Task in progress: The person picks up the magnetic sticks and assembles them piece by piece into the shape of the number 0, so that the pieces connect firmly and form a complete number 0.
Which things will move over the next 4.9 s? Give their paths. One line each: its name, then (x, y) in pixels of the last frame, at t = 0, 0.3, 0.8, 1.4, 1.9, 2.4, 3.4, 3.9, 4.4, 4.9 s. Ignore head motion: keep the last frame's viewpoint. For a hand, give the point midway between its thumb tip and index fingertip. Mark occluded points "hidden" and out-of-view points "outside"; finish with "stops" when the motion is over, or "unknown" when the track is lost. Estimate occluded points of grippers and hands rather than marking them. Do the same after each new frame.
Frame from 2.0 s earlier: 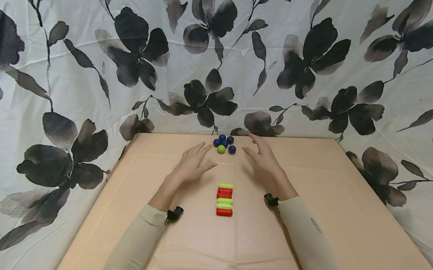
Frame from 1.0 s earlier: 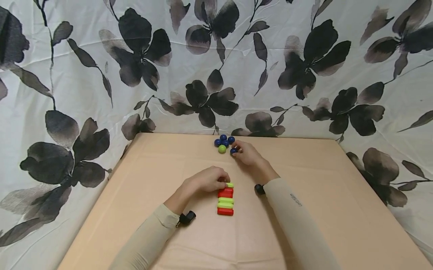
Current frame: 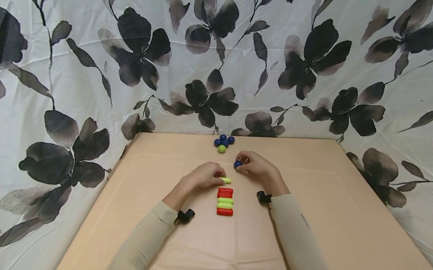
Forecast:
lime green magnetic stick: (225, 180) (224, 170) (226, 162) stops
lime green magnetic ball: (222, 149) (222, 149) (222, 149) (222, 149) (222, 149) (222, 149) (220, 152) (214, 160) stops
left hand: (224, 182) (223, 172) (224, 164) (225, 164) (225, 163) (221, 147) (220, 153) (216, 161) stops

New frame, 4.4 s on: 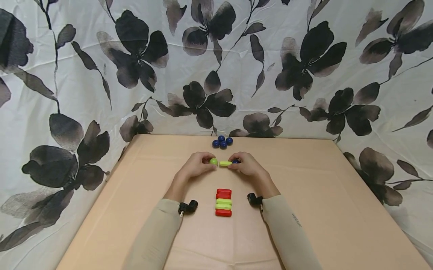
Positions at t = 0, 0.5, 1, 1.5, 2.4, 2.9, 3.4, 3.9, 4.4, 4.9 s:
red magnetic stick: (224, 191) (224, 191) (224, 191) (224, 191) (225, 187) (215, 167) stops
left hand: (215, 163) (216, 165) (216, 162) (216, 163) (226, 190) (217, 172) (215, 168) (215, 165) (215, 161) (216, 156)

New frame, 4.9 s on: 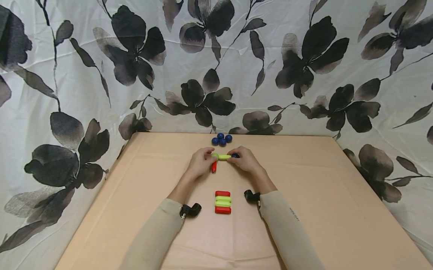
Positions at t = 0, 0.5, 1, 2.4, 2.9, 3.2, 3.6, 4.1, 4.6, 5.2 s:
red magnetic stick: (223, 194) (223, 194) (223, 194) (234, 171) stops
right hand: (226, 158) (228, 155) (218, 191) (230, 170) (233, 165) (234, 165) (233, 165) (233, 165) (230, 158) (230, 158)

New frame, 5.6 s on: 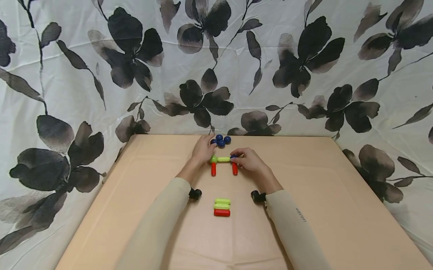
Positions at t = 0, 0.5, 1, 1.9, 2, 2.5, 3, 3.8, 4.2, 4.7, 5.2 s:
blue magnetic ball: (213, 143) (213, 144) (206, 142) (213, 177) stops
left hand: (213, 139) (214, 143) (208, 141) (216, 179) (216, 179) (216, 182) (216, 181) (218, 181) (217, 179) (217, 177) unknown

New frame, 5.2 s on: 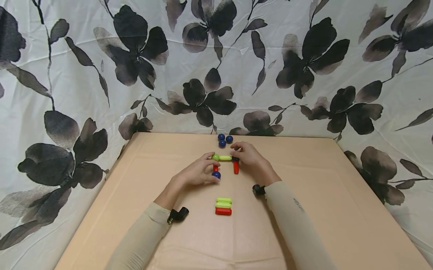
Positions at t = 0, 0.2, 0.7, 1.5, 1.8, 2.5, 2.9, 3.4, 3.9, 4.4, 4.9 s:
blue magnetic ball: (222, 143) (222, 143) (222, 143) (230, 138) (236, 150) (234, 175) stops
right hand: (229, 150) (225, 143) (219, 144) (224, 138) (230, 152) (231, 178) (233, 178) (234, 177) (234, 176) (231, 172) (231, 156)

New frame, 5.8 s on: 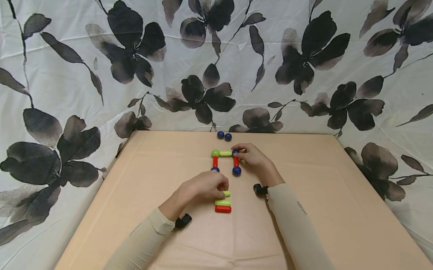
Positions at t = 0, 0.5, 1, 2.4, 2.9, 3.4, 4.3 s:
lime green magnetic stick: (223, 194) (215, 177) (214, 178) hidden (215, 177) stops
left hand: (224, 196) (215, 182) (213, 180) (218, 177) (218, 178) (218, 174) (218, 130)

